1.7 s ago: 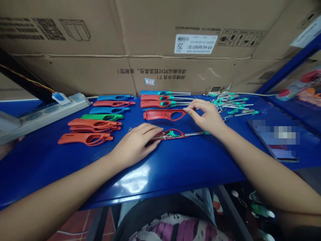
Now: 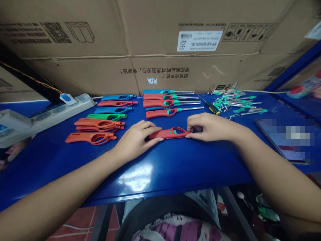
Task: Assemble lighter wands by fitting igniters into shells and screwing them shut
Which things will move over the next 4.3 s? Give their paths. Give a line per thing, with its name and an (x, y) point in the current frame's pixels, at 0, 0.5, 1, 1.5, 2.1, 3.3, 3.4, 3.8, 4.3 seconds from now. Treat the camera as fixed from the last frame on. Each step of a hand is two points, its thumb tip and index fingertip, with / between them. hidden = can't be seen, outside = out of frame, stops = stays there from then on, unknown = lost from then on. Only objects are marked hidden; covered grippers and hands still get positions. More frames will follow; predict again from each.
red lighter wand body with green igniter and metal tube: (173, 136) (173, 136) (173, 136) (173, 135) (173, 132) (170, 129) (168, 127) (169, 129) (165, 133)
red lighter shell cover half: (169, 133) (169, 133) (169, 134) (169, 133) (169, 131) (164, 130) (162, 128) (164, 130) (160, 134)
left hand: (163, 139)/(163, 130) (163, 140)/(163, 130) (163, 140)/(163, 130) (160, 141)/(162, 131) (163, 131)/(158, 143) (159, 137)/(161, 133) (157, 134)/(160, 131) (158, 137)/(161, 131) (164, 141)/(159, 143)
right hand: (188, 136)/(192, 134) (188, 136)/(193, 134) (189, 137)/(192, 135) (188, 136)/(192, 133) (178, 137)/(173, 126) (181, 133)/(177, 122) (190, 124)/(186, 113) (187, 127)/(186, 127) (181, 131)/(176, 130)

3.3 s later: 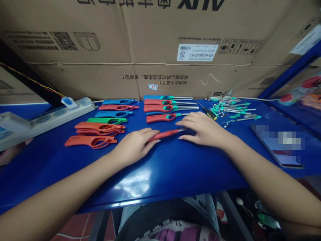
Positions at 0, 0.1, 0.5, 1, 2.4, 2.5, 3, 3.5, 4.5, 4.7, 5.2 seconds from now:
red lighter wand body with green igniter and metal tube: (170, 133) (168, 131) (168, 133) (165, 137) (173, 139) (173, 139) (175, 138) (175, 138) (170, 145) stops
red lighter shell cover half: (164, 134) (162, 133) (163, 134) (160, 138) (167, 139) (167, 139) (169, 139) (170, 139) (169, 145) stops
black and yellow screwdriver: (209, 112) (209, 112) (209, 112) (209, 112) (209, 112) (209, 112) (210, 112) (214, 100) (142, 115) (144, 117) (136, 123)
left hand: (159, 141)/(161, 137) (157, 138)/(160, 135) (158, 141)/(161, 135) (164, 145)/(159, 148) (158, 146)/(161, 137) (158, 145)/(160, 137) (157, 145)/(161, 136) (158, 145)/(163, 139) (160, 152)/(169, 143) stops
right hand: (180, 138)/(177, 126) (189, 129)/(185, 118) (186, 132)/(185, 132) (181, 136)/(175, 135) (183, 132)/(192, 128) (191, 115)/(198, 115) (208, 114)/(211, 112) (211, 103)/(215, 100) (154, 115)/(157, 110) (155, 115)/(157, 113) (151, 120)/(152, 118)

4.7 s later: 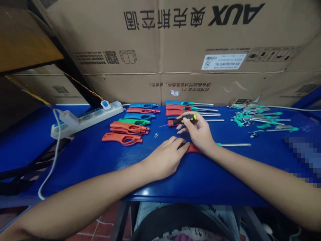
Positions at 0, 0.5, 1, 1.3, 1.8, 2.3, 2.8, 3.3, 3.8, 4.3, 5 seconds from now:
red lighter wand body with green igniter and metal tube: (194, 149) (193, 149) (193, 150) (193, 149) (193, 149) (194, 149) (200, 150) (201, 148) stops
black and yellow screwdriver: (185, 120) (180, 124) (178, 124) (179, 124) (179, 124) (182, 124) (197, 114) (199, 117) (206, 116) stops
tiny silver screw: hidden hidden hidden hidden hidden (157, 133) (166, 128) (168, 128) (175, 127) (175, 128) (171, 134)
left hand: (183, 154)/(191, 147) (183, 155)/(191, 147) (183, 155)/(190, 147) (183, 154)/(191, 147) (183, 155)/(190, 147) (183, 154)/(190, 147) (184, 154)/(192, 146) (188, 155)/(192, 142) (188, 153)/(178, 134) (179, 138)/(174, 132) (164, 129)/(166, 130)
right hand: (183, 119)/(183, 117) (178, 123)/(178, 121) (178, 123)/(178, 121) (179, 123)/(178, 120) (180, 122)/(179, 120) (182, 123)/(182, 120) (197, 111)/(197, 111) (203, 112)/(203, 111) (211, 110)/(209, 111) (213, 112)/(210, 111) (213, 112)/(210, 112)

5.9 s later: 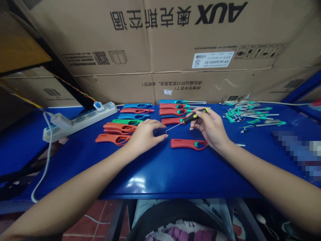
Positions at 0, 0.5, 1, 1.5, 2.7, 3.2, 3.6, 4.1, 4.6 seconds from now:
black and yellow screwdriver: (192, 117) (197, 116) (201, 119) (201, 129) (195, 122) (194, 126) (191, 124) (194, 126) (194, 122)
tiny silver screw: (166, 133) (169, 136) (173, 141) (179, 152) hidden hidden hidden hidden hidden
left hand: (167, 135)/(167, 129) (170, 136)/(170, 137) (174, 142)/(173, 144) (181, 153)/(180, 154) (179, 152)/(182, 141) (179, 152)/(178, 147) (179, 152)/(178, 148) (181, 152)/(180, 147) (181, 152)/(182, 148)
right hand: (195, 112)/(196, 113) (198, 110)/(198, 112) (200, 110)/(201, 113) (191, 134)/(200, 113) (190, 129)/(194, 107) (188, 136)/(194, 113) (185, 136)/(186, 111) (187, 133)/(186, 108) (188, 128)/(183, 109)

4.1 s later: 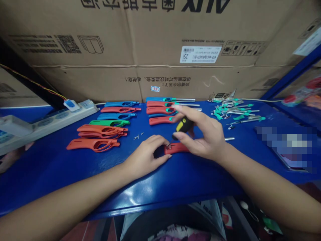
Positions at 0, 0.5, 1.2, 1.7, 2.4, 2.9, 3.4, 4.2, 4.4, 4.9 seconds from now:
black and yellow screwdriver: (183, 127) (183, 123) (170, 123) (180, 123) (175, 121) (177, 124) (184, 126) (178, 123) (178, 123) (184, 125)
right hand: (176, 135)/(173, 106) (177, 129)/(170, 107) (170, 125)/(156, 106) (169, 130)/(163, 111) (179, 122)/(164, 106) (181, 124)/(165, 108) (174, 131)/(167, 114) (178, 124)/(164, 107) (182, 122)/(166, 107) (178, 127)/(169, 111)

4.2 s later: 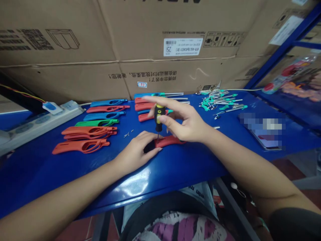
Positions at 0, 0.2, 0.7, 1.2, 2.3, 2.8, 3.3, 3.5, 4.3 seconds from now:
red lighter wand body with green igniter and metal tube: (173, 141) (172, 140) (175, 139) (172, 140) (174, 139) (173, 139) (173, 140) (173, 140) (161, 116)
red lighter shell cover half: (168, 141) (168, 140) (170, 140) (168, 141) (168, 141) (167, 140) (167, 141) (167, 141) (155, 116)
black and yellow screwdriver: (160, 117) (160, 117) (166, 118) (158, 122) (175, 103) (209, 89) (199, 106) (199, 106) hidden
left hand: (160, 148)/(163, 140) (161, 148)/(162, 140) (162, 149)/(163, 141) (161, 149)/(163, 141) (159, 150)/(162, 138) (162, 150)/(163, 136) (160, 149)/(163, 140) (159, 148)/(163, 139) (146, 122)/(147, 115)
right hand: (160, 118)/(145, 103) (163, 116)/(147, 103) (159, 121)/(151, 107) (158, 121)/(147, 111) (168, 102)/(170, 96) (203, 89)/(203, 90) (196, 108)/(192, 106) (197, 109)/(193, 106) (192, 114)/(192, 115)

